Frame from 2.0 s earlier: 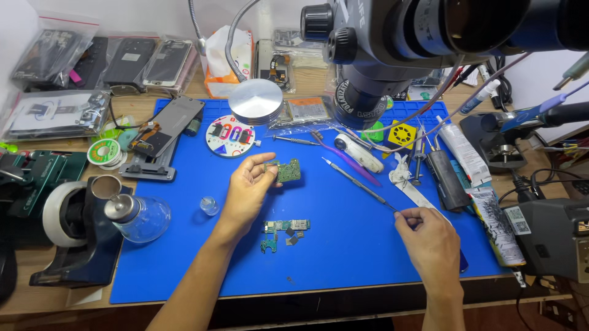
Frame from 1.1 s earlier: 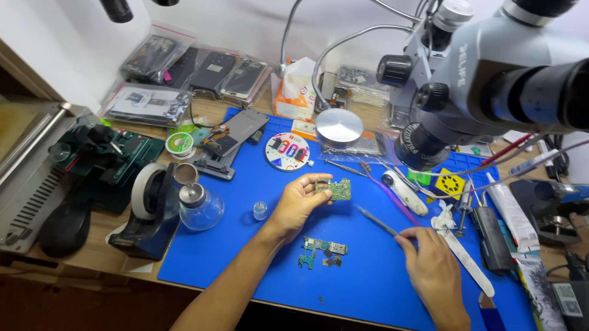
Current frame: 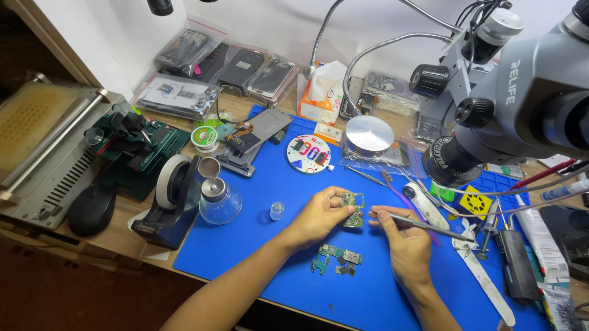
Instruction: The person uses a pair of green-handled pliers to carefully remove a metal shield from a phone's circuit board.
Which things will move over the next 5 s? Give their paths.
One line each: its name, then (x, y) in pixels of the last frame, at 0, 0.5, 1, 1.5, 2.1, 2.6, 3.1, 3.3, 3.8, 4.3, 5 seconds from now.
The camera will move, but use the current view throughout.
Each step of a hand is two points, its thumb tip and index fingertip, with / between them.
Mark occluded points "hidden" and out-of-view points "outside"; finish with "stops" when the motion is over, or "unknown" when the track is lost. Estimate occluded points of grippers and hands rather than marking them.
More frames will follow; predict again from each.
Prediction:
small green circuit board: (352, 211) (353, 212) (353, 212) (353, 213) (355, 213) (355, 214) (355, 216) (356, 216) (356, 214) (359, 217) (347, 195)
slim metal precision knife: (421, 225) (415, 226) (417, 228) (415, 224) (418, 228) (418, 228) (416, 224) (416, 224) (412, 222) (419, 225) (434, 230)
left hand: (354, 207)/(354, 197) (355, 210)/(355, 200) (355, 210)/(355, 200) (354, 212)/(355, 200) (357, 213)/(357, 201) (357, 213)/(357, 200) (357, 215)/(358, 202) (357, 214)/(359, 201) (357, 213)/(362, 200) (366, 224)/(370, 213) (344, 205)/(353, 200)
right hand: (381, 212)/(379, 208) (381, 212)/(379, 212) (379, 213)/(378, 212) (380, 214)/(375, 213) (380, 215)/(379, 213) (381, 215)/(378, 214) (381, 216)/(375, 214) (380, 217)/(375, 214) (377, 219)/(369, 225) (387, 217)/(384, 215) (398, 213)/(394, 212)

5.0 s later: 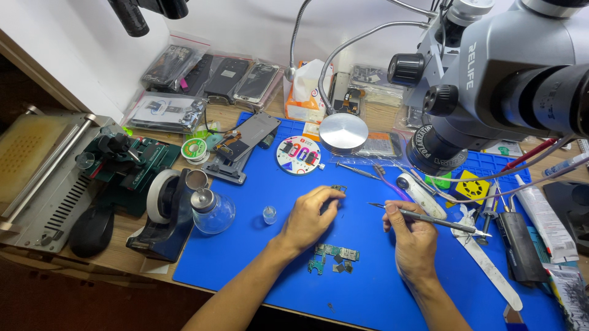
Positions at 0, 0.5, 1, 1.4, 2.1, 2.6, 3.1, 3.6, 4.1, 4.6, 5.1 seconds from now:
small green circuit board: (337, 191) (354, 217) stops
left hand: (335, 201)/(344, 196) (354, 214)/(359, 207) stops
right hand: (390, 206)/(387, 204) (387, 209)/(387, 204) (382, 211)/(382, 206) stops

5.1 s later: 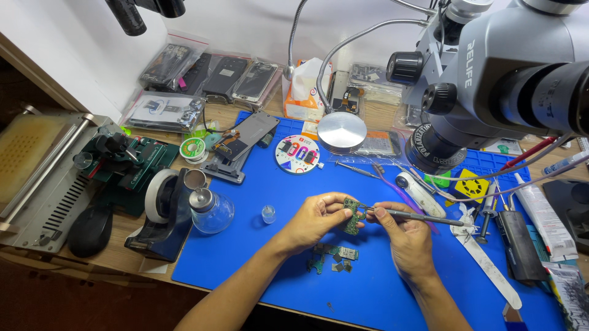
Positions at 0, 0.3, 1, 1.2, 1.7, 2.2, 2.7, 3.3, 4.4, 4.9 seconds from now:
small green circuit board: (352, 217) (349, 213) (348, 210) (348, 209) (323, 188) (329, 195) (335, 202) (341, 208) (345, 214) (346, 215)
slim metal precision knife: (417, 217) (415, 217) (410, 216) (409, 216) (399, 213) (396, 211) (417, 211) (426, 222) (422, 217) (420, 217)
left hand: (352, 213)/(359, 205) (350, 211)/(360, 201) (348, 207)/(357, 196) (347, 206)/(356, 194) (324, 184)/(328, 168) (328, 195)/(337, 180) (336, 202)/(345, 189) (346, 206)/(356, 194) (352, 214)/(358, 205) (352, 214)/(359, 207)
right hand: (378, 209)/(376, 206) (376, 212)/(375, 207) (371, 216)/(368, 213) (369, 218)/(366, 214) (367, 213)/(363, 217) (359, 209)/(360, 209) (378, 203)/(376, 202) (382, 209)/(381, 204) (381, 208)/(378, 206) (380, 209)/(377, 207)

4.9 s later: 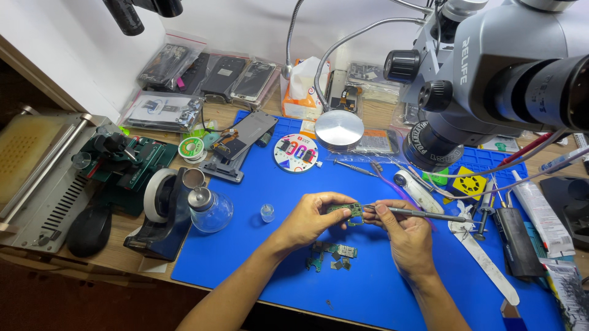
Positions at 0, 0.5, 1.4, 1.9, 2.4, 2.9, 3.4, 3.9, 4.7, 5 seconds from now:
small green circuit board: (344, 212) (344, 212) (341, 210) (340, 208) (319, 181) (324, 187) (338, 200) (333, 191) (352, 193) (356, 200)
slim metal precision knife: (418, 214) (415, 215) (408, 217) (406, 218) (397, 208) (395, 209) (395, 209) (420, 213) (391, 241) (391, 240)
left hand: (351, 212)/(358, 204) (350, 211)/(355, 203) (349, 211)/(355, 202) (348, 210)/(355, 202) (320, 181)/(321, 169) (326, 187)/(328, 176) (341, 201)/(347, 190) (337, 191)/(338, 180) (346, 199)/(344, 190) (352, 211)/(338, 197)
right hand: (379, 206)/(376, 204) (376, 208)/(372, 203) (370, 211)/(368, 203) (366, 213)/(364, 206) (358, 209)/(365, 208) (358, 210)/(364, 210) (359, 211)/(365, 211) (380, 204)/(384, 202) (365, 219)/(375, 197) (363, 222)/(379, 196)

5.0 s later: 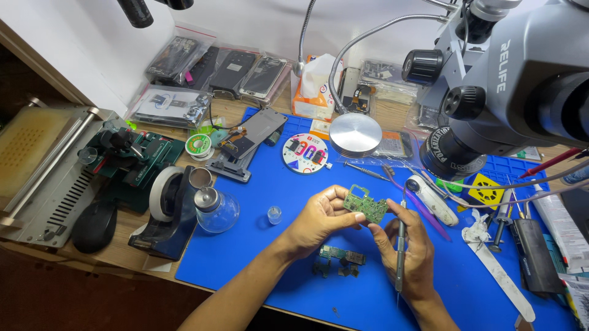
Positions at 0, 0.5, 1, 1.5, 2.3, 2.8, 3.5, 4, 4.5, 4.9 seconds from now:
small green circuit board: (365, 206) (368, 210) (364, 213) (363, 216) (368, 211) (359, 206) (358, 214) stops
left hand: (361, 217)/(346, 202) (352, 204)/(359, 200) (347, 200)/(356, 200) (347, 208)/(356, 206) (353, 202)/(358, 190) (348, 196)/(375, 199) (341, 198)/(378, 206) stops
right hand: (372, 229)/(389, 203) (375, 229)/(389, 203) (376, 231)/(387, 205) (376, 232)/(383, 205) (372, 232)/(388, 209) (365, 233)/(383, 212) (374, 235)/(391, 220) (373, 237)/(390, 224) stops

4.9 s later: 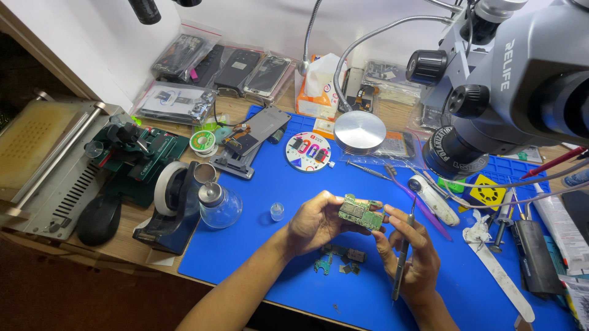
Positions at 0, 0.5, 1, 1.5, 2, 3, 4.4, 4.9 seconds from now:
small green circuit board: (361, 213) (361, 213) (361, 213) (354, 191) (335, 225) (323, 215) stops
slim metal precision knife: (403, 253) (403, 253) (402, 252) (398, 242) (402, 247) (436, 243) stops
teal L-shaped phone circuit board: (340, 253) (340, 253) (340, 253) (340, 253) (340, 253) (340, 253) (337, 229) (337, 249)
left hand: (343, 198)/(381, 206) (343, 198)/(380, 203) (345, 197)/(380, 203) (364, 212)/(348, 169) (335, 223)/(338, 210) (290, 237)/(300, 229) (316, 250)/(315, 218) (313, 247)/(314, 224)
right hand: (377, 237)/(393, 223) (376, 236)/(391, 223) (376, 235)/(390, 221) (384, 221)/(389, 201) (391, 220)/(389, 202) (389, 267)/(387, 246) (359, 258)/(366, 243) (363, 260)/(361, 248)

